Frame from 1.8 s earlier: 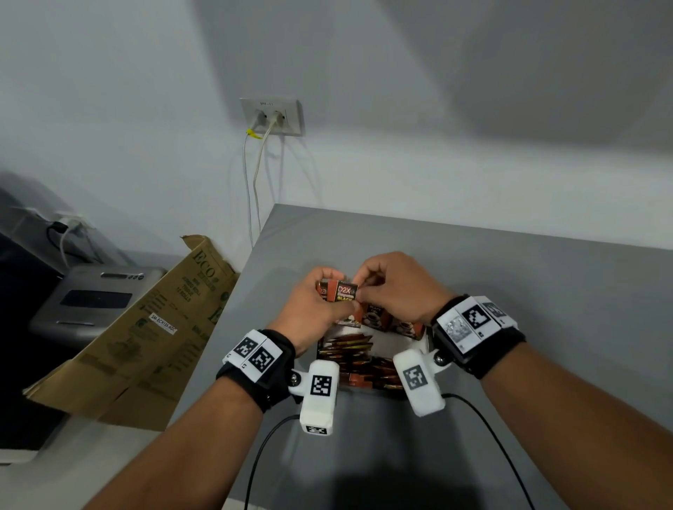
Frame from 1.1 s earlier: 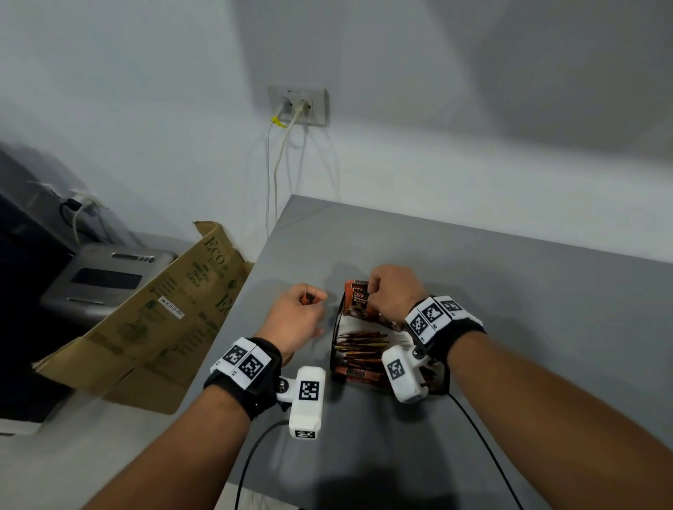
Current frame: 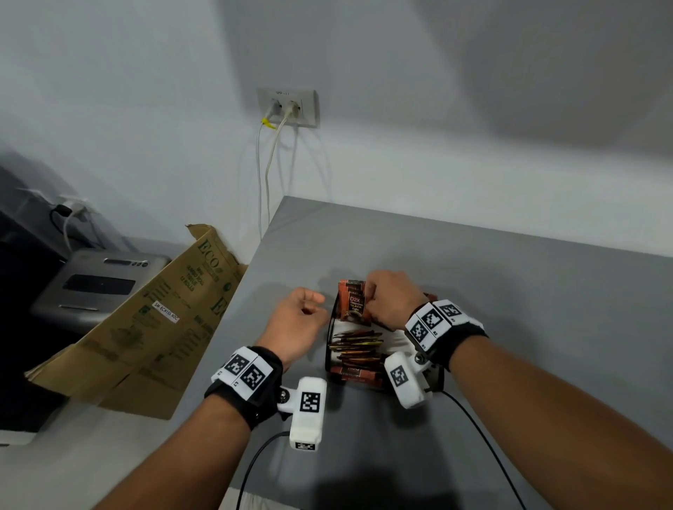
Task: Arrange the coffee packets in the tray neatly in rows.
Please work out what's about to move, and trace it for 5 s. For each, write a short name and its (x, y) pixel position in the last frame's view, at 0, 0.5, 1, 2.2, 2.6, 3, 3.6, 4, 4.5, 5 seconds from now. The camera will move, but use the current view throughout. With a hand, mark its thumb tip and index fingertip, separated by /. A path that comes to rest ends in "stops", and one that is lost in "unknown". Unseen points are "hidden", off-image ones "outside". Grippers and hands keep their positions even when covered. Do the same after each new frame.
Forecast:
bunch of orange coffee packets: hidden hidden hidden (382, 288) (389, 298) (390, 309) (376, 293) (391, 288) (393, 289) (393, 279)
left hand: (324, 313)/(324, 300) (344, 341)/(335, 312) (347, 338)/(335, 316) (380, 287)/(399, 276) (389, 286)/(407, 281) (397, 291)/(400, 283) (376, 282)/(384, 267) (398, 291)/(392, 275) (366, 258)/(398, 269) (386, 275)/(381, 263)
right hand: (374, 302)/(369, 300) (366, 335)/(363, 321) (356, 325)/(357, 323) (378, 294)/(384, 248) (381, 310)/(391, 251) (429, 296)/(424, 293) (418, 314)/(415, 297) (412, 294)/(405, 280) (399, 291)/(397, 281) (407, 279)/(403, 268)

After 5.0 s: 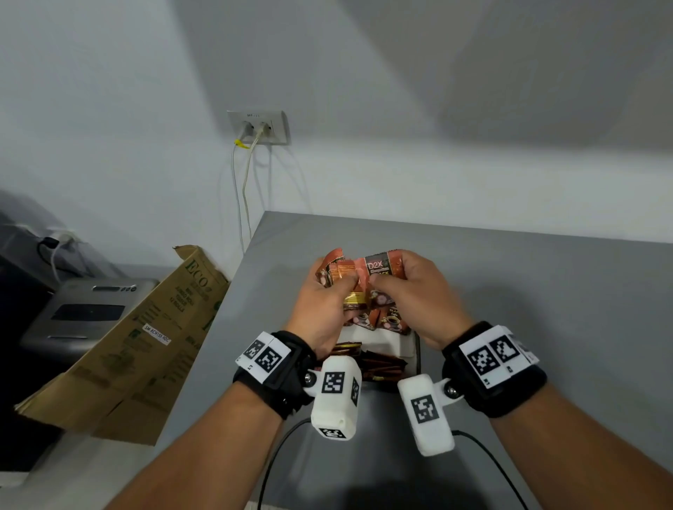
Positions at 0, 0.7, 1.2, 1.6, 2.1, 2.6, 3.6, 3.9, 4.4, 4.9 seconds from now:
bunch of orange coffee packets: (361, 278) (364, 278) (363, 281) (336, 279) (356, 286) (358, 293) (307, 294) (314, 294) (348, 288) (299, 300)
left hand: (354, 274)/(351, 264) (362, 297)/(357, 274) (349, 291)/(356, 284) (341, 275)/(349, 273) (369, 287)/(383, 279) (372, 303)/(383, 284) (327, 300)/(319, 277) (328, 310)/(328, 282) (367, 306)/(355, 270) (320, 308)/(313, 289)
right hand: (371, 275)/(367, 266) (379, 275)/(379, 271) (376, 274)/(368, 266) (401, 273)/(393, 257) (363, 296)/(364, 259) (353, 328)/(342, 268) (408, 308)/(396, 310) (406, 306)/(397, 303) (373, 280)/(368, 276) (379, 302)/(370, 304)

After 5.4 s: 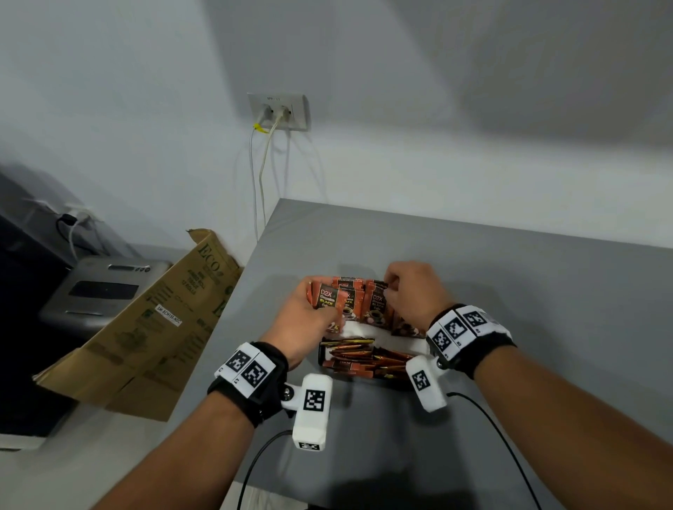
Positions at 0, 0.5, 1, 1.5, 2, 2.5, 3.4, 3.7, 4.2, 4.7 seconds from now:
bunch of orange coffee packets: (326, 299) (300, 288) (298, 301) (364, 279) (374, 307) hidden hidden hidden hidden hidden
bunch of orange coffee packets: hidden hidden hidden hidden hidden hidden (348, 307) (351, 282) (373, 294) (370, 283)
left hand: (338, 316)/(336, 286) (324, 294)/(309, 282) (310, 309)/(307, 296) (346, 300)/(336, 280) (329, 312)/(327, 301) (346, 348)/(325, 305) (348, 327)/(324, 298) (365, 271)/(377, 261) (389, 273)/(397, 279) (387, 286)/(376, 256)
right hand: (389, 288)/(387, 287) (370, 288)/(362, 288) (362, 296)/(352, 298) (379, 274)/(370, 268) (393, 299)/(382, 296) (351, 340)/(350, 326) (362, 304)/(356, 302) (360, 290)/(353, 293) (379, 294)/(379, 249) (403, 301)/(394, 287)

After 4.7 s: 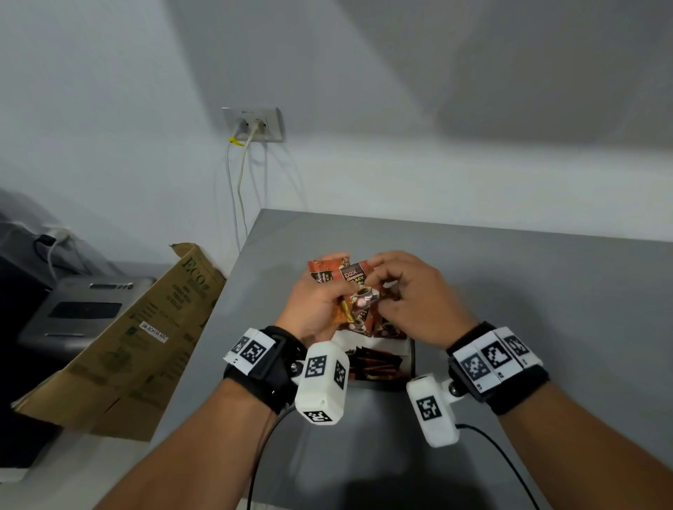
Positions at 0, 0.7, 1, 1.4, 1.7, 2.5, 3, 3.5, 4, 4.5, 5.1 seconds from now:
bunch of orange coffee packets: (346, 286) (364, 281) (367, 285) (368, 286) (370, 282) (390, 273) (373, 283) (353, 281) (353, 300) (344, 290) (300, 288)
left hand: (361, 288)/(351, 260) (361, 298)/(357, 280) (353, 290)/(356, 275) (372, 318)/(366, 274) (349, 282)/(347, 279) (341, 285)/(340, 276) (346, 299)/(337, 264) (362, 276)/(373, 272) (368, 303)/(371, 275) (367, 305)/(348, 258) (324, 289)/(306, 262)
right hand: (378, 302)/(368, 289) (388, 278)/(381, 275) (387, 269)/(376, 263) (373, 277)/(364, 270) (382, 276)/(371, 269) (389, 269)/(377, 256) (383, 276)/(369, 267) (357, 287)/(357, 252) (353, 336)/(333, 268) (364, 284)/(361, 271) (401, 301)/(395, 299)

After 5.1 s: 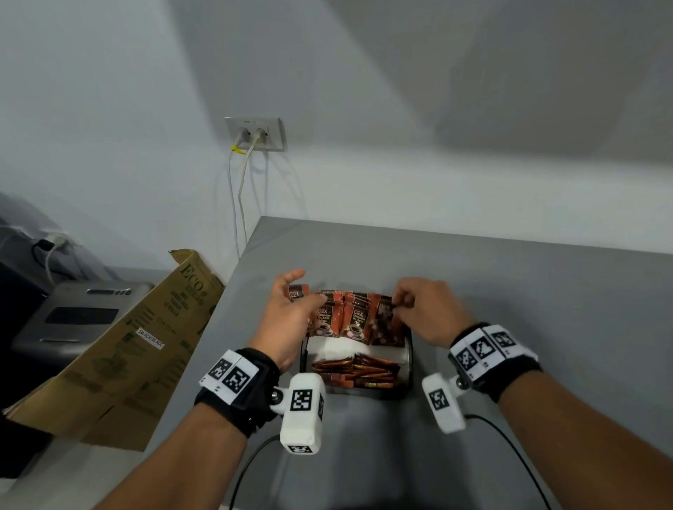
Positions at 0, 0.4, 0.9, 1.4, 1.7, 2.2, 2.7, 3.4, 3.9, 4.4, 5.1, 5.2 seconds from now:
bunch of orange coffee packets: (300, 294) (302, 309) (341, 305) (293, 308) (284, 314) (291, 321) (296, 322) (304, 325) (306, 326) (308, 327) (324, 314) (319, 310)
left hand: (323, 295)/(306, 269) (320, 317)/(313, 294) (362, 333)/(348, 288) (313, 312)/(303, 290) (305, 318)/(296, 298) (309, 328)/(305, 308) (316, 329)/(311, 310) (322, 331)/(319, 314) (325, 334)/(321, 316) (325, 333)/(322, 316) (345, 334)/(336, 301) (343, 330)/(328, 298)
right hand: (399, 309)/(394, 306) (397, 322)/(391, 317) (354, 311)/(352, 297) (367, 322)/(358, 321) (358, 316)/(356, 314) (358, 344)/(354, 349) (347, 356)/(358, 357) (347, 354)/(369, 359) (353, 350)/(382, 362) (347, 353)/(375, 363) (342, 316)/(336, 303) (338, 308)/(332, 303)

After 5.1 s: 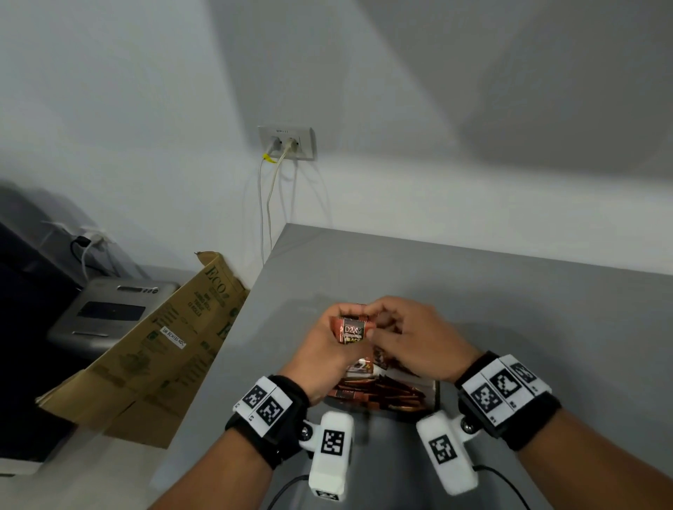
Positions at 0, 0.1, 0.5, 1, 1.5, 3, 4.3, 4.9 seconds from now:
bunch of orange coffee packets: (350, 330) (345, 326) (277, 327) (297, 341) (355, 315) hidden hidden hidden
left hand: (370, 352)/(362, 318) (368, 349)/(354, 313) (295, 333)/(289, 316) (304, 351)/(310, 337) (368, 340)/(354, 309) (362, 382)/(367, 358) (406, 335)/(413, 319) (401, 347)/(402, 301)
right hand: (368, 334)/(363, 319) (365, 325)/(359, 320) (364, 323)/(355, 330) (364, 318)/(359, 321) (368, 315)/(364, 311) (392, 375)/(394, 371) (382, 371)/(383, 289) (384, 379)/(372, 316)

